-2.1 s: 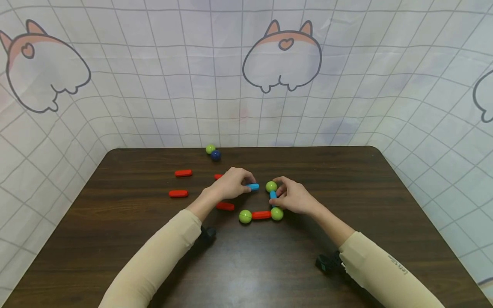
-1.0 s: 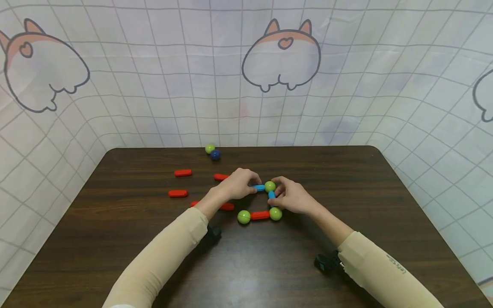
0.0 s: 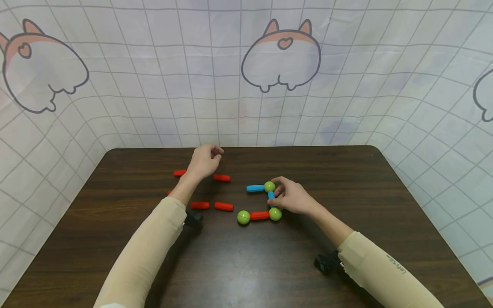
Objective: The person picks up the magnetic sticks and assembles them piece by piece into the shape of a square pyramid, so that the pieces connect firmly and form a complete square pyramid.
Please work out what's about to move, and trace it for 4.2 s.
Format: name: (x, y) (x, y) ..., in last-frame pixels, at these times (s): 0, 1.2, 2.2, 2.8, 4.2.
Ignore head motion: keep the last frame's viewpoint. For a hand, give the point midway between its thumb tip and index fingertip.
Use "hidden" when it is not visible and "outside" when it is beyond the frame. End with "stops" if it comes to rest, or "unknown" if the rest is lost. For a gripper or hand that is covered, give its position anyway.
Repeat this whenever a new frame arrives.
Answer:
green magnetic ball: hidden (205, 151) (201, 161) (209, 166) (232, 186)
left hand: (222, 155) (206, 152) (207, 160) (214, 164) (237, 186)

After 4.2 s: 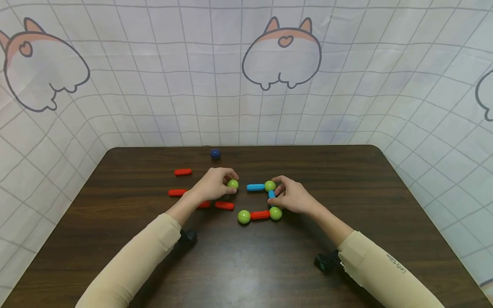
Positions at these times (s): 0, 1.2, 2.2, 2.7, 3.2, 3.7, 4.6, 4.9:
green magnetic ball: (244, 216) (244, 216) (244, 216) (243, 213) (242, 214) (239, 201) (236, 191) (237, 187)
green magnetic ball: hidden (274, 212) (275, 212) (275, 212) (275, 215) (266, 217) (246, 217) (240, 214)
green magnetic ball: hidden (268, 184) (269, 185) (272, 185) (274, 187) (281, 193) (277, 208) (272, 212)
green magnetic ball: (233, 185) (240, 186) (240, 185) (243, 183) (245, 184) (259, 177) (268, 182) (270, 185)
blue magnetic stick: hidden (271, 197) (272, 197) (273, 197) (274, 201) (274, 205) (262, 213) (256, 213)
blue magnetic stick: (256, 187) (256, 187) (256, 187) (258, 184) (259, 185) (270, 185) (272, 194) (271, 197)
red magnetic stick: (260, 215) (260, 215) (260, 215) (259, 213) (259, 214) (252, 208) (241, 203) (238, 200)
red magnetic stick: (225, 205) (225, 205) (225, 205) (225, 205) (225, 203) (228, 196) (232, 178) (240, 174)
left hand: (237, 184) (244, 185) (235, 181) (229, 190) (226, 202) (228, 194) (234, 176) (241, 174)

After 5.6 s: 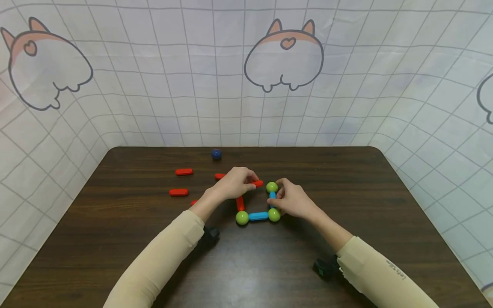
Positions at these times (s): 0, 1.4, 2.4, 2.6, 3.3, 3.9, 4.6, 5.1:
left hand: (257, 184) (237, 187) (242, 185) (242, 185) (242, 185) (241, 185) (220, 186) (210, 199)

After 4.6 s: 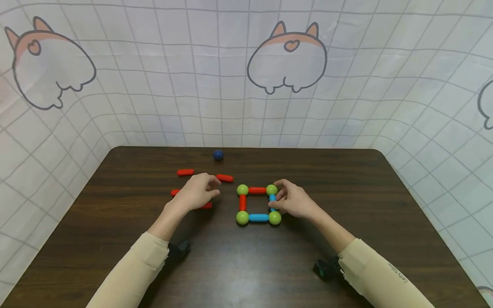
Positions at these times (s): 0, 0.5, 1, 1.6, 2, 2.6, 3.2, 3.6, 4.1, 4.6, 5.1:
red magnetic stick: (206, 205) (206, 204) (207, 203) (210, 188) (215, 184) (222, 183) (230, 180) (237, 182) (239, 182) (239, 181) (245, 177)
left hand: (221, 188) (211, 200) (211, 202) (214, 189) (219, 185) (225, 181) (233, 178) stops

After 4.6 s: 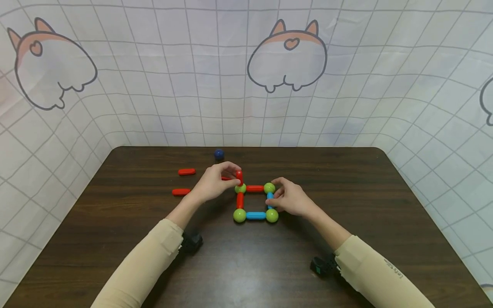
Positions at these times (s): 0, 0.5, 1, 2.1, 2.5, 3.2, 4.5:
green magnetic ball: (240, 188) (246, 185) (257, 178) (276, 188) stops
green magnetic ball: (240, 216) (239, 210) (235, 193) (246, 188) stops
green magnetic ball: (272, 216) (271, 217) (254, 215) (245, 213) stops
green magnetic ball: (270, 188) (275, 189) (276, 196) (277, 213) stops
blue magnetic stick: (256, 216) (255, 214) (244, 204) (246, 200) stops
blue magnetic stick: (270, 200) (272, 203) (265, 205) (261, 213) stops
red magnetic stick: (240, 201) (243, 197) (246, 185) (261, 187) stops
red magnetic stick: (255, 188) (260, 187) (266, 186) (276, 200) stops
red magnetic stick: (240, 178) (246, 175) (258, 168) (277, 178) stops
red magnetic stick: (226, 178) (226, 178) (226, 178) (226, 178) (230, 181) (231, 179) (238, 176)

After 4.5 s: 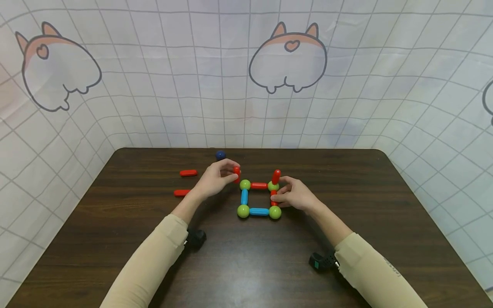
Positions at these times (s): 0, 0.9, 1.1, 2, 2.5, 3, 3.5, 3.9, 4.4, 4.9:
green magnetic ball: (273, 186) (274, 185) (274, 185) (277, 192) (280, 202) (280, 205) (279, 206) (281, 209) (282, 210) (279, 207)
green magnetic ball: (245, 185) (245, 185) (245, 185) (251, 182) (266, 180) (267, 181) (268, 182) stops
green magnetic ball: (243, 211) (243, 211) (243, 211) (238, 205) (240, 190) (240, 189) (241, 189) (243, 189) (245, 188) (243, 185)
green magnetic ball: (275, 212) (276, 211) (276, 211) (268, 218) (253, 214) (251, 215) (251, 215) (250, 216) (251, 215) (248, 212)
blue magnetic stick: (244, 198) (244, 198) (244, 198) (245, 193) (253, 184) (254, 185) (255, 186) stops
blue magnetic stick: (259, 211) (259, 211) (259, 211) (253, 211) (246, 201) (246, 201) (246, 201) (247, 201) (248, 200) (246, 197)
red magnetic stick: (260, 186) (260, 186) (260, 186) (264, 187) (272, 190) stops
red magnetic stick: (274, 198) (274, 197) (275, 197) (273, 204) (267, 208) stops
red magnetic stick: (276, 177) (277, 175) (277, 176) (280, 184) (283, 194) (283, 196) stops
red magnetic stick: (237, 175) (245, 175) (245, 175) (251, 173) (267, 171) (268, 172) (270, 173) stops
left hand: (238, 171) (247, 172) (247, 172) (242, 171) (239, 172) (228, 174) (216, 176) (202, 179) (194, 188) (192, 188)
right hand: (273, 187) (274, 186) (274, 185) (275, 191) (280, 201) (278, 183) (271, 184) stops

